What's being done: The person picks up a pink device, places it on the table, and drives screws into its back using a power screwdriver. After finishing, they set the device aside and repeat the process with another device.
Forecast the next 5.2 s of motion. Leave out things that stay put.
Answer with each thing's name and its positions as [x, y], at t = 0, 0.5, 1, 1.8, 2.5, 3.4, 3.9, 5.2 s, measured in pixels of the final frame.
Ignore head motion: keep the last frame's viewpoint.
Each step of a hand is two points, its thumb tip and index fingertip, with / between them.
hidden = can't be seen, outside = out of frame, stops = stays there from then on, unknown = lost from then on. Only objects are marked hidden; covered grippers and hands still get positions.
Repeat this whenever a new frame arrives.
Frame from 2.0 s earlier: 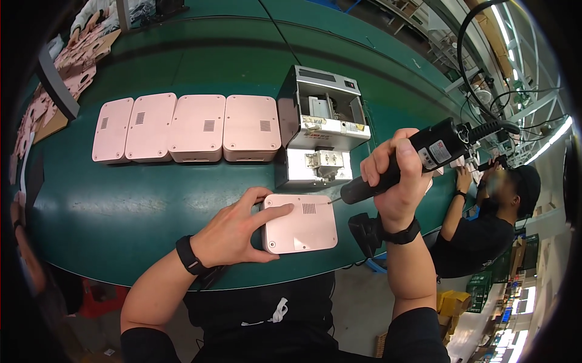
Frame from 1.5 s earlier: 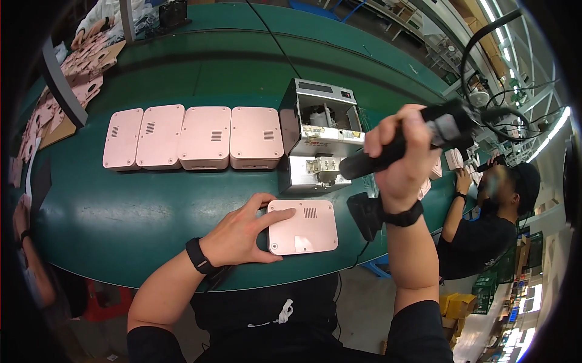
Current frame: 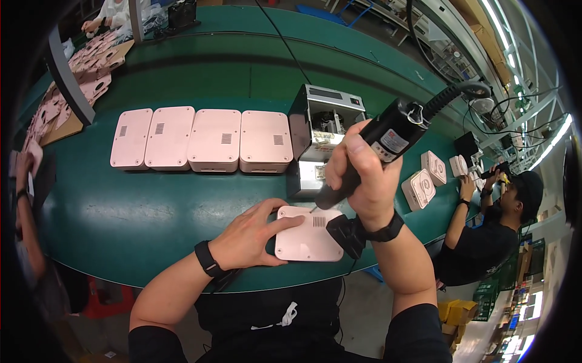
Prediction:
black power screwdriver: [375, 152] [414, 143] [367, 168] [333, 169] [417, 146] [419, 206] [418, 208] [392, 221]
pink device: [308, 233] [312, 233] [311, 233] [303, 238] [305, 224] stops
left hand: [284, 262]/[303, 218] [286, 262]/[305, 218] [289, 262]/[307, 221] [287, 263]/[307, 222] [279, 254]/[295, 212] [276, 251]/[292, 208] [276, 251]/[292, 208] [281, 253]/[293, 208]
right hand: [355, 138]/[352, 136] [414, 120]/[399, 119] [333, 166]/[334, 149] [284, 186]/[297, 160] [420, 119]/[409, 116] [416, 204]/[402, 190] [399, 209]/[396, 192] [396, 224]/[376, 196]

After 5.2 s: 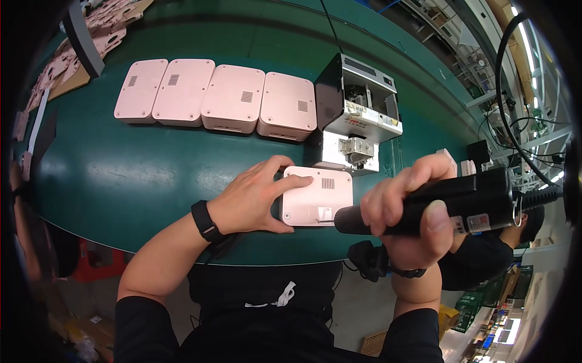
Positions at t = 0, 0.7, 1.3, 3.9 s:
black power screwdriver: [432, 206] [444, 227] [440, 244] [391, 267]
left hand: [289, 229]/[309, 182] [300, 221]/[303, 215] [299, 242]/[308, 225] [287, 225]/[313, 189]
right hand: [441, 209]/[415, 178] [496, 249]/[449, 191] [485, 262]/[446, 208] [343, 312]/[365, 246]

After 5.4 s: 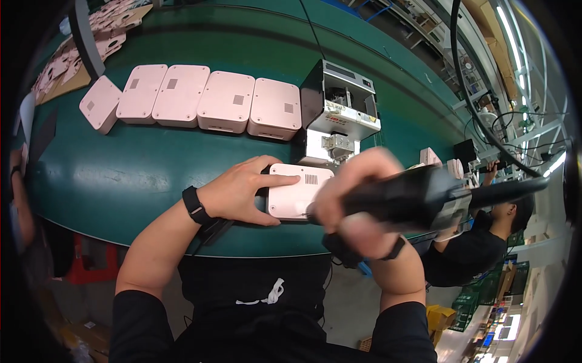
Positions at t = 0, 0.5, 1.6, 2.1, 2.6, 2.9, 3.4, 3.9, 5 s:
black power screwdriver: [396, 200] [445, 150] [355, 189] [342, 192] [396, 197] [446, 182] [456, 256] [426, 251] [418, 220]
pink device: [300, 192] [323, 190] [300, 187] [295, 188] [316, 204] [341, 219] [387, 197] [409, 156] [419, 151]
pink device: [101, 103] [101, 103] [101, 103] [101, 103] [101, 103] [101, 103] [101, 103] [101, 103] [94, 136]
left hand: [272, 219]/[296, 180] [284, 221]/[304, 180] [287, 222]/[310, 185] [286, 221]/[310, 186] [287, 235]/[313, 198] [300, 241]/[319, 205] [364, 176]/[351, 197] [391, 145]/[384, 161] [101, 143]/[93, 123]
right hand: [368, 219]/[357, 178] [464, 126]/[445, 121] [332, 196]/[338, 167] [299, 210]/[313, 174] [411, 207]/[376, 177] [473, 162]/[437, 151] [475, 256]/[464, 247] [431, 241]/[427, 238] [434, 206]/[429, 204]

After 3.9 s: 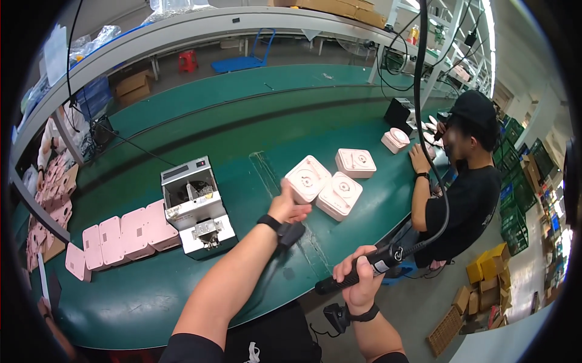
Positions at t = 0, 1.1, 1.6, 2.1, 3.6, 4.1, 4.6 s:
black power screwdriver: [362, 269] [337, 241] [277, 228] [197, 187] [205, 219] [204, 188] [204, 207]
pink device: [307, 179] [297, 172] stops
pink device: [78, 262] [84, 285] [191, 303] [213, 289] [216, 289] [224, 283] [230, 277]
left hand: [290, 179]/[301, 194] [90, 288]/[79, 276] [203, 332]/[202, 303] [205, 318]/[200, 276] [205, 314]/[203, 279] [213, 310]/[212, 273] [220, 305]/[217, 267]
right hand: [361, 257]/[358, 254] [344, 218]/[340, 219] [265, 204]/[266, 201] [180, 168]/[185, 169] [186, 217]/[193, 213] [185, 174]/[191, 171] [184, 199]/[190, 197]

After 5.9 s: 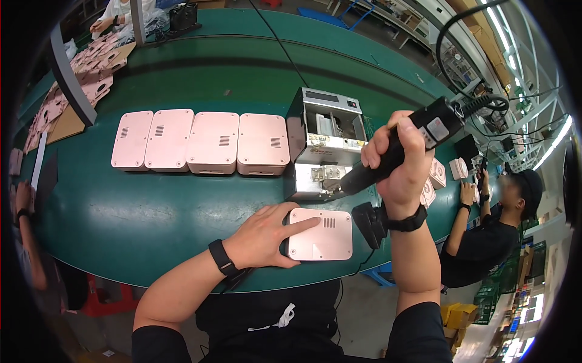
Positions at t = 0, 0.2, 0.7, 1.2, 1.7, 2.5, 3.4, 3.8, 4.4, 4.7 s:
black power screwdriver: [405, 145] [393, 166] [360, 161] [402, 161] [410, 187] [352, 224] [344, 234] [330, 244] [421, 182] [422, 153]
pink device: [319, 234] [319, 232] [314, 235] [317, 232] [315, 230] [310, 229] [309, 228] [307, 227] [307, 228] [302, 222]
left hand: [294, 260]/[320, 220] [294, 260]/[321, 220] [293, 262]/[320, 221] [291, 258]/[317, 218] [291, 256]/[314, 215] [295, 254]/[315, 216] [294, 254]/[315, 217] [295, 255]/[314, 221] [283, 254]/[307, 215] [275, 251]/[298, 210]
right hand: [407, 123]/[394, 123] [390, 145]/[376, 138] [327, 161]/[329, 153] [393, 141]/[381, 134] [428, 158]/[403, 155] [342, 230]/[339, 191] [325, 245]/[328, 207] [287, 262]/[309, 220] [436, 168]/[410, 158] [428, 129]/[414, 123]

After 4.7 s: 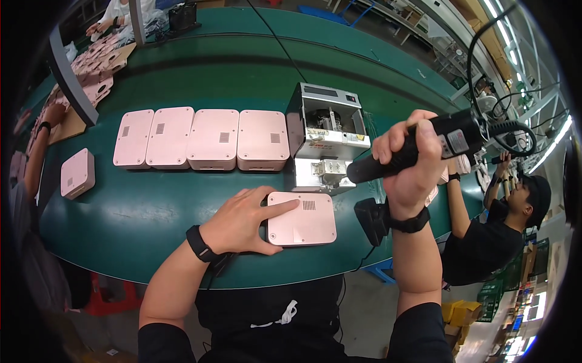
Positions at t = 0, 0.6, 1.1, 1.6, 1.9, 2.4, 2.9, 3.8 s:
black power screwdriver: [418, 147] [393, 212] [368, 228] [368, 228] [381, 219] [404, 146] [420, 203] [450, 208]
right hand: [424, 122]/[409, 117] [417, 202]/[387, 183] [360, 235]/[357, 204] [350, 240]/[348, 207] [369, 227]/[360, 197] [410, 125]/[396, 122] [425, 193]/[406, 183] [459, 194]/[444, 182]

